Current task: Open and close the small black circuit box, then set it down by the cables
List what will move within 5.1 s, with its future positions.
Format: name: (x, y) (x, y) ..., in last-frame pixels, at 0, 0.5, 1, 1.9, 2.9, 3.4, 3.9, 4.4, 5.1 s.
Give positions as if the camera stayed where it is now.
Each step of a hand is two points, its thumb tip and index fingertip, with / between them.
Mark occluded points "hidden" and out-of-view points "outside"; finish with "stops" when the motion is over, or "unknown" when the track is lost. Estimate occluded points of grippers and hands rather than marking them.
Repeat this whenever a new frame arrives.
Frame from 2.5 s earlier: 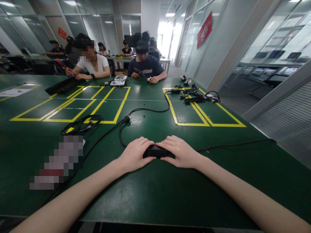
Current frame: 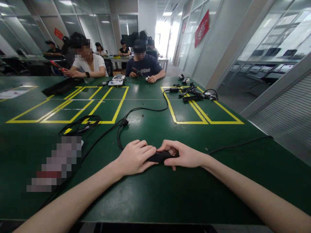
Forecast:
small black circuit box with power cord: (160, 157) (175, 126) (214, 108) (214, 118) (219, 119) (219, 118) (216, 119) (160, 150) (155, 154)
left hand: (157, 161)/(155, 153) (146, 147)/(155, 138) (148, 156)/(152, 154) (148, 157)/(151, 156) (148, 157)/(152, 156) (148, 157)/(152, 156) (148, 157)/(152, 156) (151, 158)/(156, 146) (153, 162)/(157, 144)
right hand: (162, 166)/(159, 155) (181, 123)/(180, 128) (211, 111)/(218, 112) (209, 120)/(213, 118) (225, 114)/(219, 118) (213, 118)/(224, 108) (211, 120)/(214, 117) (161, 155)/(154, 145) (156, 158)/(151, 148)

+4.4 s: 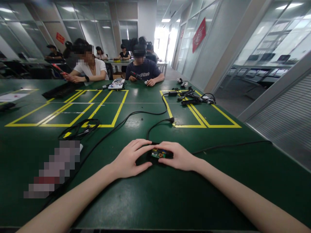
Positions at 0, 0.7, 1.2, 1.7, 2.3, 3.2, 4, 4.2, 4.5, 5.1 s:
small black circuit box with power cord: (159, 154) (154, 158) (155, 158) (154, 157) (153, 152) (154, 155) stops
left hand: (150, 163)/(155, 150) (152, 167)/(156, 148) (150, 159)/(154, 150) (145, 156)/(149, 152) (145, 149)/(147, 148) (144, 155)/(146, 157) (145, 156)/(145, 160) (143, 149)/(145, 148) (144, 146)/(144, 146) (146, 148)/(144, 149)
right hand: (160, 159)/(153, 149) (155, 162)/(150, 152) (158, 169)/(152, 152) (158, 163)/(154, 153) (160, 152)/(157, 146) (164, 155)/(165, 156) (166, 156)/(167, 162) (164, 148)/(167, 153) (160, 145)/(162, 145) (159, 149)/(158, 145)

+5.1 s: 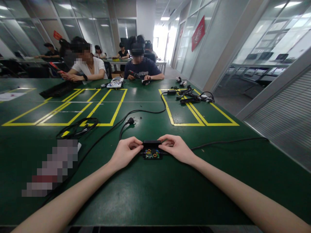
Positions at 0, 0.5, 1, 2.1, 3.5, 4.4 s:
small black circuit box with power cord: (152, 154) (152, 155) (153, 155) (152, 156) (153, 160) (154, 160)
black plastic box lid: (152, 144) (151, 148) (153, 152) hidden hidden hidden
left hand: (144, 146)/(143, 147) (143, 150)/(144, 147) (148, 162)/(148, 149) (150, 159)/(150, 154) (153, 164)/(147, 158) (152, 164)/(149, 158)
right hand: (157, 147)/(156, 143) (157, 149)/(158, 148) (158, 159)/(155, 151) (153, 162)/(150, 152) (155, 163)/(153, 158) (157, 169)/(155, 160)

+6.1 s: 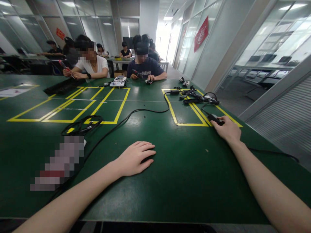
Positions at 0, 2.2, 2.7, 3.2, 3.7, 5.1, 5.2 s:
small black circuit box with power cord: (216, 120) (210, 121) (168, 141) (157, 160) (156, 159) (155, 150) (155, 150)
left hand: (152, 161)/(156, 155) (152, 161)/(157, 155) (154, 158)/(159, 149) (156, 168)/(159, 149) (155, 168)/(159, 145) (147, 148)/(149, 149) (147, 148)/(149, 149)
right hand: (211, 121)/(214, 119) (209, 122)/(211, 119) (168, 144)/(164, 136) (156, 166)/(152, 155) (158, 166)/(150, 153) (161, 154)/(161, 150) (160, 152)/(161, 149)

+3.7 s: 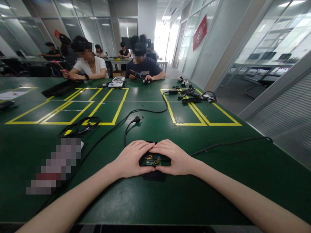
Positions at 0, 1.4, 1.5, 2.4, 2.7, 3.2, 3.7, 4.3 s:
small black circuit box with power cord: (154, 161) (153, 151) (153, 150) (154, 158) (153, 160) (154, 155) stops
left hand: (153, 169)/(157, 146) (145, 149)/(147, 150) (145, 149)/(147, 150) (143, 155)/(144, 157) (142, 157)/(144, 159) (144, 154)/(145, 156) (145, 152)/(146, 154) (145, 149)/(145, 154)
right hand: (156, 167)/(147, 154) (159, 155)/(159, 150) (158, 153)/(159, 150) (165, 156)/(166, 158) (164, 158)/(165, 160) (163, 152)/(164, 153) (164, 152)/(162, 151) (163, 153)/(164, 156)

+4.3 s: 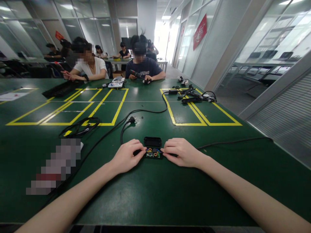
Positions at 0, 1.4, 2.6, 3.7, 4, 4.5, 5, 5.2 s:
black plastic box lid: (153, 142) (156, 145) (157, 146) (156, 146) (157, 149) (157, 154) hidden hidden
left hand: (145, 150)/(144, 155) (148, 162)/(153, 139) (148, 161)/(153, 140) (147, 162)/(153, 140) (147, 162)/(154, 141) (147, 162)/(154, 141) (150, 161)/(155, 150) (151, 156)/(155, 150)
right hand: (163, 153)/(163, 157) (164, 150)/(164, 145) (164, 150)/(163, 146) (164, 151)/(163, 146) (164, 146)/(163, 145) (165, 143)/(162, 145) (162, 168)/(156, 155) (161, 161)/(156, 153)

